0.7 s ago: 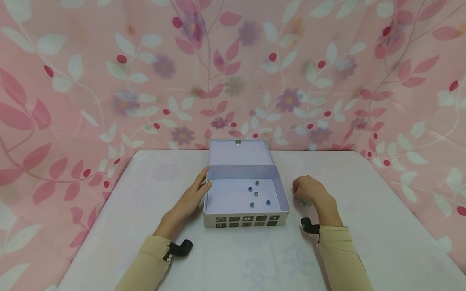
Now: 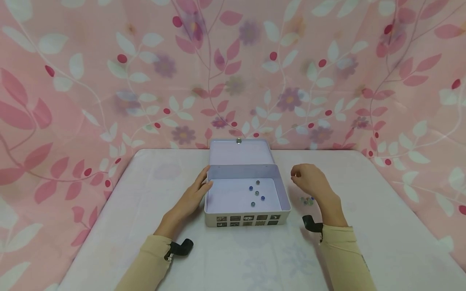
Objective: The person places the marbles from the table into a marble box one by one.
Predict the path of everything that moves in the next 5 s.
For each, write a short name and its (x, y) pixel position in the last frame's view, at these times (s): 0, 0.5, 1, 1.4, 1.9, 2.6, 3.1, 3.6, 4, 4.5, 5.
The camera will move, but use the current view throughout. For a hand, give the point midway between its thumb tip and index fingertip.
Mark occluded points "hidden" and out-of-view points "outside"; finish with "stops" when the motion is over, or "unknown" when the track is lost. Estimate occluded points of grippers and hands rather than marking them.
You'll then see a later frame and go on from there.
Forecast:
dark blue glass marble: (293, 177) (283, 173) (266, 182) (258, 190) hidden hidden (253, 194) stops
right hand: (292, 178) (280, 173) (264, 184) (259, 193) (257, 200) (257, 201) (257, 196) (267, 184) (280, 176) (296, 183) (308, 194)

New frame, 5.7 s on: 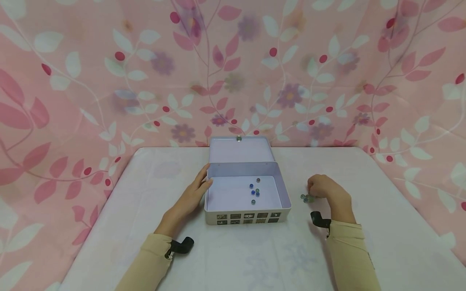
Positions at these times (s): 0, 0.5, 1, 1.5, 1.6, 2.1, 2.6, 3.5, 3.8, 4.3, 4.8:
blue glass marble: hidden hidden hidden (303, 179) (301, 179) (285, 177) (271, 180) hidden hidden hidden (259, 196)
right hand: (311, 194) (306, 195) (307, 191) (305, 184) (303, 182) (285, 179) (271, 183) (259, 196) (260, 199) (259, 198) (258, 195)

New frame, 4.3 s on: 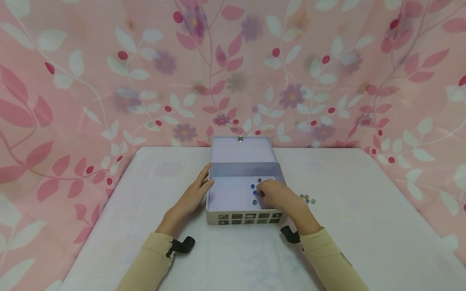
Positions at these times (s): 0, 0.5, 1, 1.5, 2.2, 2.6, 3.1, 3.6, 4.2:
gray-green glass marble: (301, 196) (301, 196) (301, 196) (301, 196) (301, 196) hidden hidden hidden (298, 185)
right hand: (261, 198) (260, 195) (265, 187) (277, 177) (295, 186) (299, 193) (300, 194) (302, 195) (299, 189)

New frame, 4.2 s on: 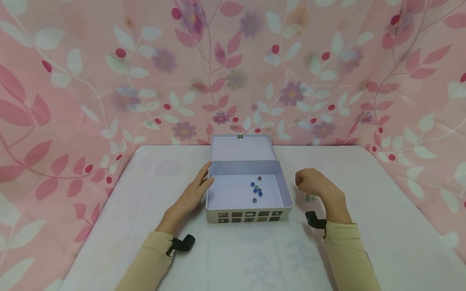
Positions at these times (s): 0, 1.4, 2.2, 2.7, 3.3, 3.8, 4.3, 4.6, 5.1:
gray-green glass marble: (298, 184) (274, 177) (263, 185) (262, 190) hidden hidden (263, 195) stops
right hand: (299, 187) (274, 181) (264, 190) (265, 192) (265, 194) (262, 191) (268, 182) (275, 175) (296, 181)

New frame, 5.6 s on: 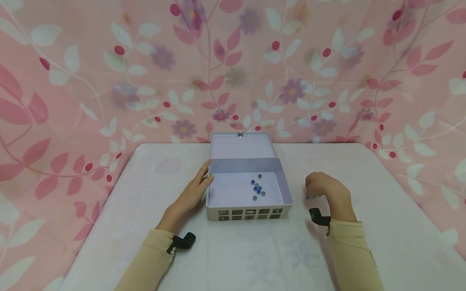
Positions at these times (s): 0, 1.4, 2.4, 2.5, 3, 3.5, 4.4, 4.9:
brownish glass marble: hidden hidden (303, 179) (302, 178) (295, 170) (280, 169) (263, 181) hidden
right hand: (309, 194) (305, 192) (303, 182) (303, 180) (294, 171) (278, 170) (262, 185) (263, 189)

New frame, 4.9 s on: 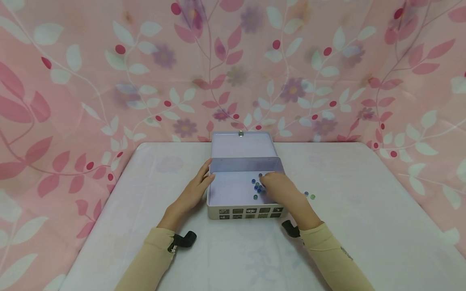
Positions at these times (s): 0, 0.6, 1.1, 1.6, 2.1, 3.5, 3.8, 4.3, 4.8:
blue-green glass marble: (307, 193) (307, 193) (307, 193) (307, 193) (307, 193) hidden (300, 182) (298, 173) (286, 165)
right hand: (263, 188) (263, 187) (263, 179) (281, 169) (295, 177) (307, 190) (301, 184) (296, 174) (285, 165)

